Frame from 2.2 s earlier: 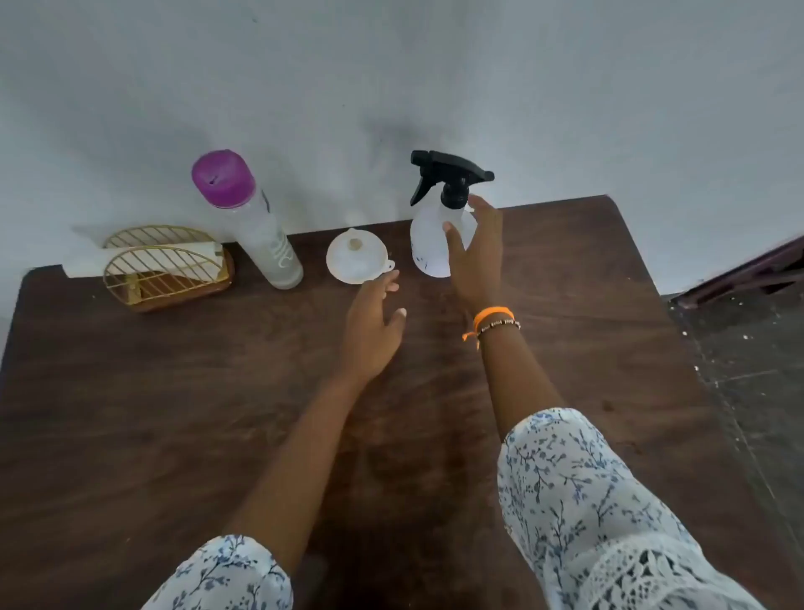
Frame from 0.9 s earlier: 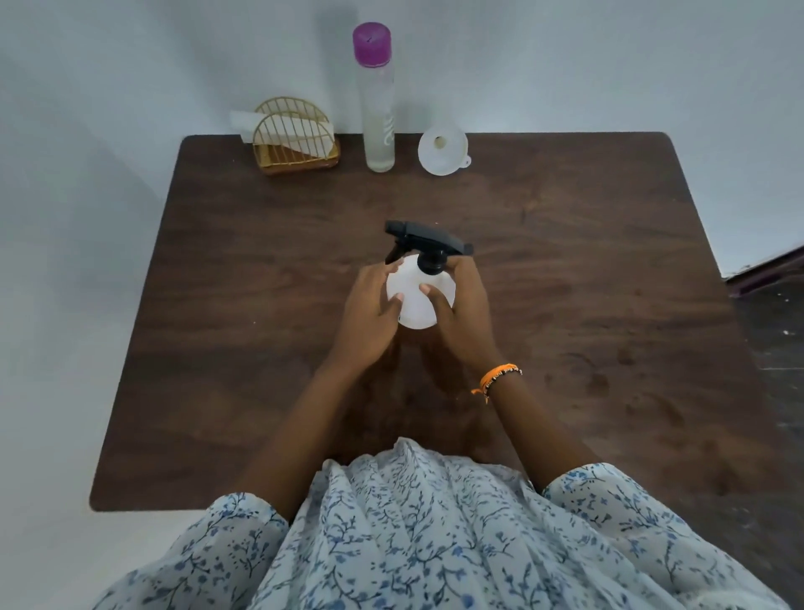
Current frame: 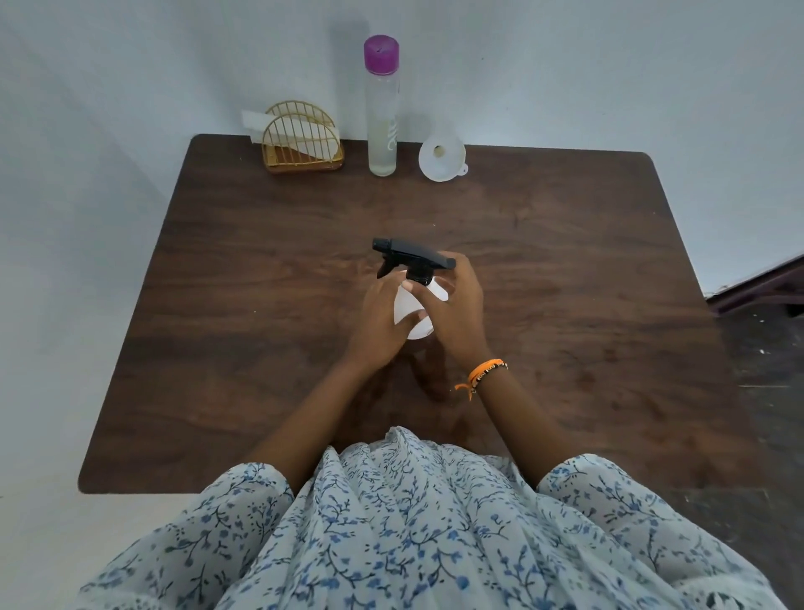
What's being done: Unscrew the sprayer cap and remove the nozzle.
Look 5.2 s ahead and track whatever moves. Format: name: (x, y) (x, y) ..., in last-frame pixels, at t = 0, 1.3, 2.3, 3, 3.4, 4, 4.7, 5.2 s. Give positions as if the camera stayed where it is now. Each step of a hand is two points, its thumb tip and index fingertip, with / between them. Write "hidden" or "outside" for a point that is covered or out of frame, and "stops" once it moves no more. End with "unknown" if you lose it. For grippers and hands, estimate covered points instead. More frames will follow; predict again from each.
black trigger spray nozzle with tube: (413, 257) (427, 267) (432, 255) (432, 256) (432, 253) (454, 213) (585, 131) (497, 263)
right hand: (406, 280)/(428, 258) (446, 300)/(420, 258) (408, 293)/(424, 263) (407, 290)/(434, 257) (411, 289)/(419, 257) (437, 243)/(435, 228) (563, 141)/(561, 132) (483, 270)/(489, 268)

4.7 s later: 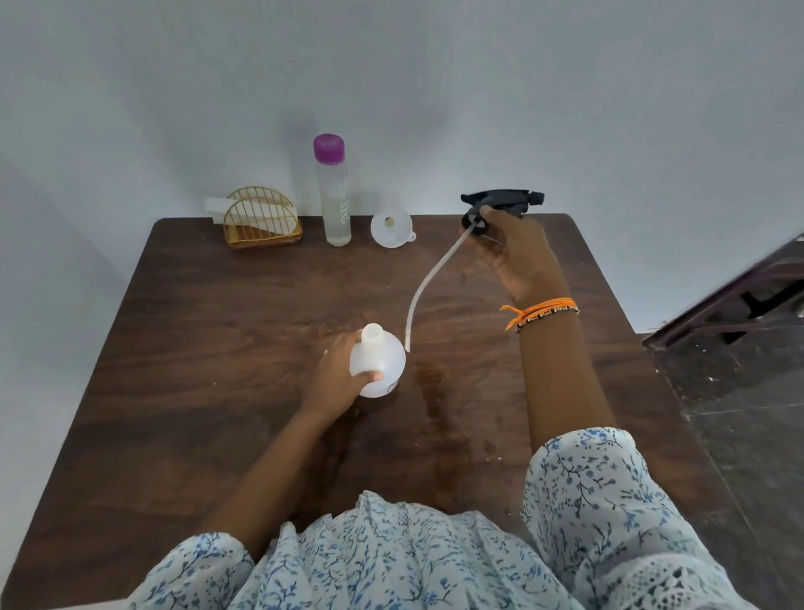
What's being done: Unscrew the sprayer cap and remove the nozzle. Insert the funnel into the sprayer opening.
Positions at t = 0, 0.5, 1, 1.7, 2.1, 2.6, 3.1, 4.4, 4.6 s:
black trigger spray nozzle with tube: (498, 204) (448, 317) (433, 334) (427, 339) stops
white plastic funnel: (392, 228) (392, 228) (392, 228) (392, 228) (392, 228) (386, 230) (400, 244) (369, 312) (372, 312)
left hand: (384, 373)/(365, 339) (383, 371)/(365, 334) (382, 372)/(366, 333) (342, 317)/(348, 305) (363, 249)/(367, 241) (360, 250)/(368, 241) (355, 276)/(365, 269) (382, 339)/(373, 323) (381, 341)/(375, 321)
right hand: (480, 212)/(477, 206) (435, 324)/(441, 322) (428, 342)/(456, 338) (415, 286)/(419, 289) (411, 238)/(414, 223) (405, 225)/(405, 228) (420, 241)/(412, 243) (397, 291)/(394, 297) (399, 294)/(398, 299)

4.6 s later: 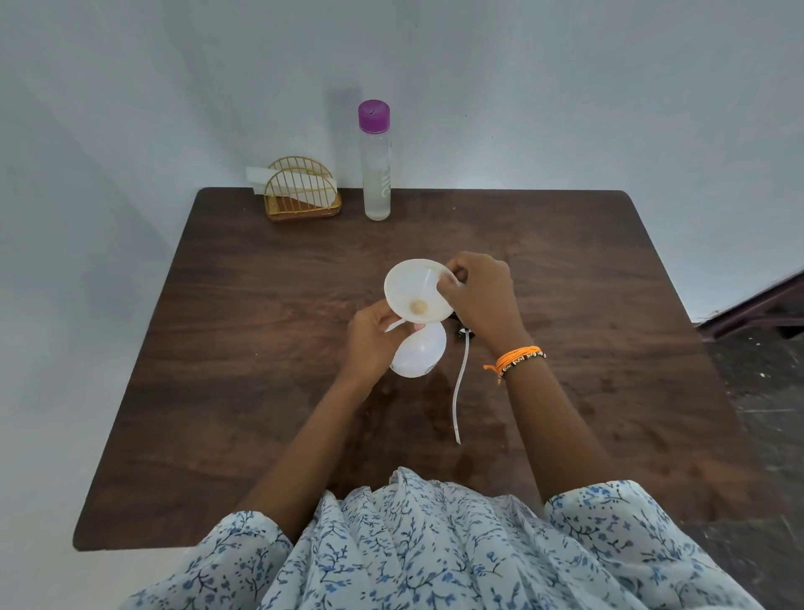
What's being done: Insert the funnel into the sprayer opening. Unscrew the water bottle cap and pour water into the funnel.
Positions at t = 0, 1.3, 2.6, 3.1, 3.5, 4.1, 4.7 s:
white plastic spray bottle body: (418, 348) (401, 324) stops
tall clear water bottle: (376, 175) (377, 173) outside outside outside outside outside
purple bottle cap: (373, 116) (375, 123) outside outside outside outside outside
left hand: (425, 322)/(419, 301) (367, 234)/(370, 221) (471, 63)/outside (501, 37)/outside (500, 61)/outside (480, 17)/outside (471, 7)/outside
right hand: (446, 274)/(445, 280) (369, 184)/(387, 162) outside outside outside outside unknown

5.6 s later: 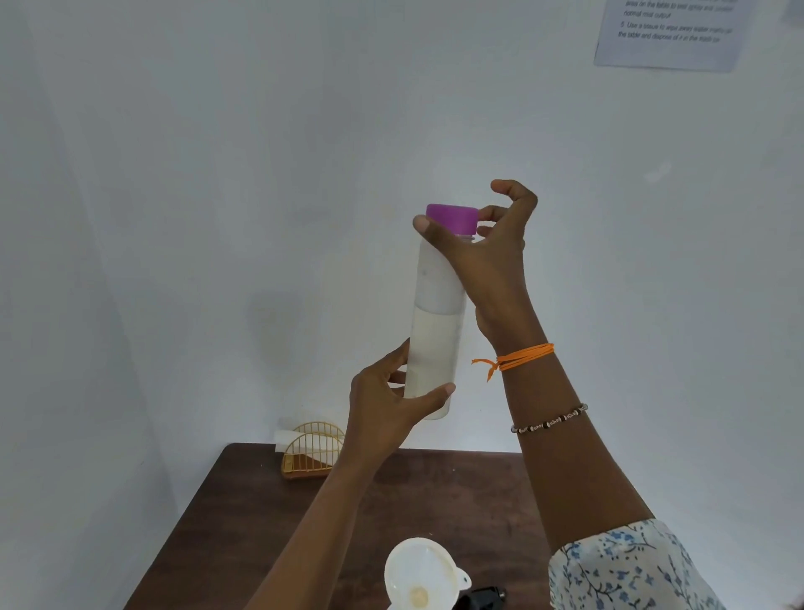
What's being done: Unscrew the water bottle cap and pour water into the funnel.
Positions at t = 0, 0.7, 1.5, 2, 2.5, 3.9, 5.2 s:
tall clear water bottle: (437, 322) (436, 321) (440, 323) (443, 327) (448, 330) (432, 403) (454, 421)
purple bottle cap: (452, 219) (445, 218) (463, 221) (467, 221) (503, 240) outside outside
left hand: (451, 380)/(417, 338) (449, 377)/(413, 335) (456, 383)/(419, 337) (457, 386)/(422, 339) (464, 393)/(429, 346) (448, 470)/(416, 422) (460, 480)/(433, 432)
right hand: (416, 217)/(490, 184) (451, 214)/(485, 188) (438, 216)/(483, 183) (441, 217)/(471, 199) (503, 229)/(497, 226) outside (435, 401)/(469, 374)

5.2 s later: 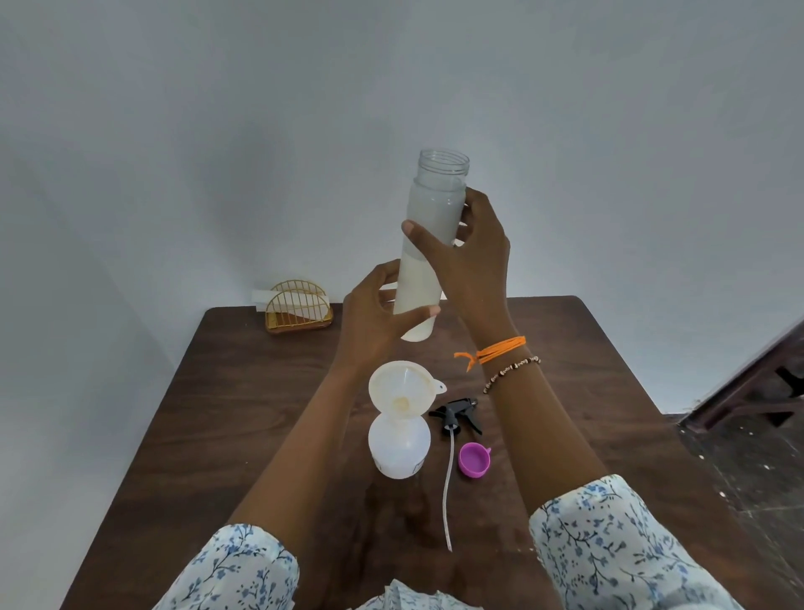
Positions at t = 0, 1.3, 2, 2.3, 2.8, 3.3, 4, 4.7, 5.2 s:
tall clear water bottle: (428, 245) (460, 357) (478, 372) (475, 375) (475, 373) stops
left hand: (435, 303)/(408, 262) (427, 410)/(388, 351) (428, 413)/(392, 355) stops
right hand: (408, 220)/(444, 192) (439, 380)/(450, 331) (431, 391)/(444, 340) (430, 395)/(438, 343) (428, 396)/(432, 345) (427, 399)/(429, 346) stops

